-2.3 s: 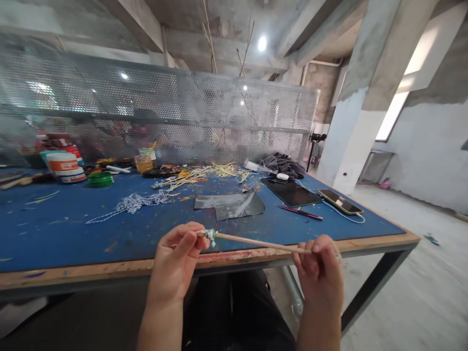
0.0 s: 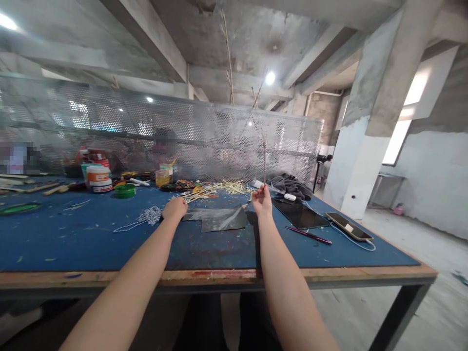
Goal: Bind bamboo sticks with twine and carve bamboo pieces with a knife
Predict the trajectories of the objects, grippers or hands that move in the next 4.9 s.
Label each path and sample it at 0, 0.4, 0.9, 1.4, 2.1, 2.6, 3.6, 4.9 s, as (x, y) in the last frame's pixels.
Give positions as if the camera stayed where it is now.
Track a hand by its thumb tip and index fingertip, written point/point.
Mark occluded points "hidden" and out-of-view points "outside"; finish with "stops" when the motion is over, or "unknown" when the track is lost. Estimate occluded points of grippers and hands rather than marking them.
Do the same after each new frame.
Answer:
bamboo stick tied with twine: (265, 168) (259, 169) (263, 179) (238, 182) hidden hidden hidden hidden
small pale bamboo piece: hidden hidden hidden hidden hidden (195, 191) (220, 193) (217, 203)
left hand: (189, 204)/(185, 203) (189, 204)/(186, 201) (186, 196)/(182, 195) (184, 195)/(180, 194) (186, 195)/(182, 194) (197, 193)/(194, 192) (220, 196)/(220, 195) (218, 198)/(217, 199)
right hand: (265, 184)/(262, 184) (265, 185)/(262, 184) (263, 185)/(260, 185) (248, 182)/(247, 181) (239, 205)/(243, 201) (241, 206)/(245, 203) (220, 198)/(221, 196) (225, 204)/(227, 202)

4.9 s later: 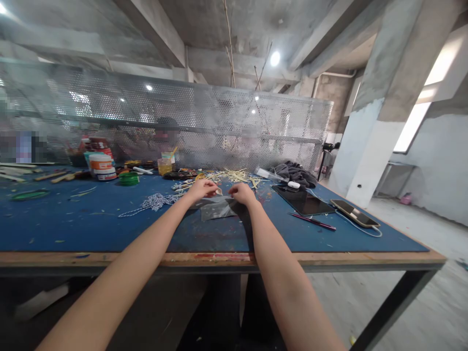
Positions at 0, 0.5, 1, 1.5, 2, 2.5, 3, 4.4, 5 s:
small pale bamboo piece: (218, 191) (219, 202) (224, 204) stops
slim knife with dark red handle: (314, 221) (314, 221) (308, 221) (255, 205) (242, 208) stops
left hand: (218, 186)/(217, 187) (222, 197)/(221, 198) (227, 201)/(225, 201) (229, 200)/(226, 201) (228, 202)/(225, 203) stops
right hand: (226, 192)/(228, 189) (251, 187)/(253, 185) (315, 220)/(318, 226) (265, 208)/(263, 207) (255, 211)/(242, 205) (251, 213)/(238, 208) stops

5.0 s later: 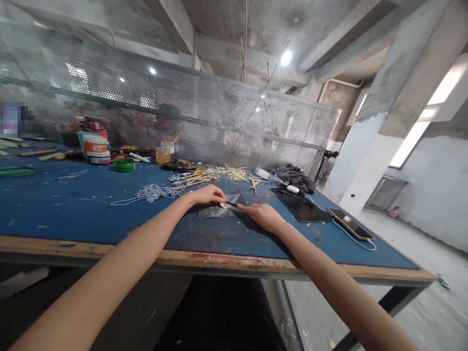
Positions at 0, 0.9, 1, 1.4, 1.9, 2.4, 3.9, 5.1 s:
small pale bamboo piece: (222, 204) (221, 204) (222, 204) (223, 205) (229, 210) (229, 210) (230, 208) (230, 206)
slim knife with dark red handle: (241, 208) (243, 209) (242, 210) (243, 213) (243, 212) (243, 212) (249, 210) (249, 215)
right hand: (248, 213)/(237, 206) (245, 214)/(235, 209) (245, 214)/(236, 209) (248, 216)/(238, 211) (248, 217)/(237, 210) (249, 218)/(238, 211) (252, 212)/(245, 208) (250, 217)/(244, 215)

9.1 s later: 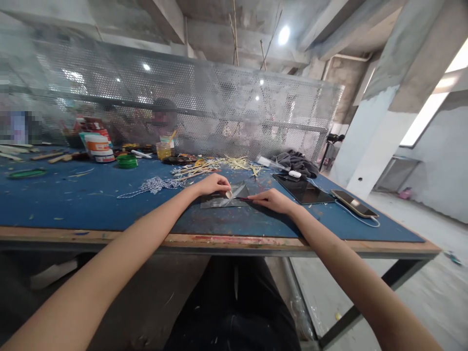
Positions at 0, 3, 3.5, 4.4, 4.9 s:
left hand: (233, 189)/(229, 191) (271, 207)/(260, 214) (226, 197)/(223, 197) (230, 191)/(228, 192) (236, 190)/(234, 190)

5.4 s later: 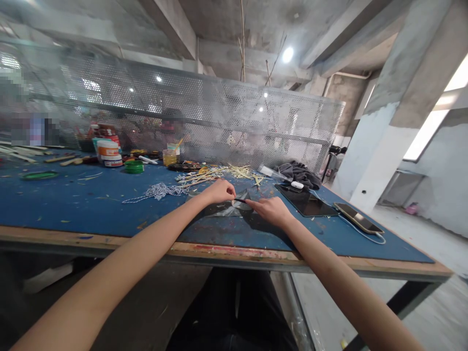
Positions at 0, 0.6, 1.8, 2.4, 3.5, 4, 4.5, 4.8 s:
right hand: (256, 208)/(246, 202) (254, 211)/(246, 206) (251, 208)/(245, 202) (249, 210)/(241, 204) (247, 212)/(240, 206) (249, 211)/(245, 206) (305, 189)/(312, 178) (330, 207)/(338, 204)

